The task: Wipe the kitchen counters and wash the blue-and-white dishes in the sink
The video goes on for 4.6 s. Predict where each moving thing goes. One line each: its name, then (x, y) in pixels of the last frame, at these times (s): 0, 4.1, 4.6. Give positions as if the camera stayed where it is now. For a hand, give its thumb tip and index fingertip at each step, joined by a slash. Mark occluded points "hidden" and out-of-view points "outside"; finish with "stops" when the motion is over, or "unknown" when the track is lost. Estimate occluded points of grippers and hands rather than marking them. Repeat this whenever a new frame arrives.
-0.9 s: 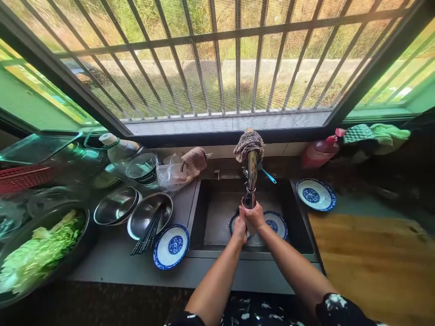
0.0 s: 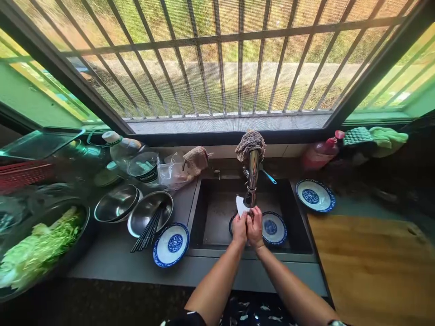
blue-and-white dish: (243, 208) (172, 241) (172, 241)
blue-and-white dish: (235, 225) (257, 213) (257, 211)
left hand: (244, 210)/(245, 207) (235, 209)/(246, 211) (235, 209)/(246, 210)
right hand: (251, 216)/(251, 208) (242, 217)/(235, 211) (244, 214)/(239, 209)

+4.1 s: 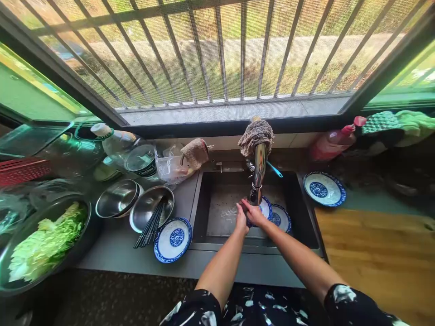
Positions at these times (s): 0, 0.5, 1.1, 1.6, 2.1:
blue-and-white dish: (262, 211) (261, 209) (252, 211) (252, 212) (249, 205)
left hand: (238, 204)/(250, 206) (238, 204)/(250, 205) (252, 217)/(249, 217) (254, 218)/(256, 211) (247, 207)/(247, 201)
right hand: (245, 213)/(238, 206) (247, 210)/(242, 204) (257, 214)/(253, 208) (254, 196)/(250, 196) (261, 193)/(254, 193)

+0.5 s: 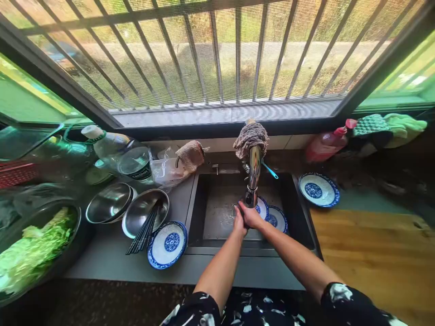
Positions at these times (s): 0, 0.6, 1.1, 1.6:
blue-and-white dish: (258, 210) (248, 212) (249, 213) (246, 207)
left hand: (235, 205)/(247, 206) (249, 218)/(246, 218) (250, 219)/(252, 212) (244, 209)/(243, 203)
right hand: (244, 211)/(239, 205) (253, 215)/(250, 209) (250, 197)/(246, 197) (258, 194)/(251, 195)

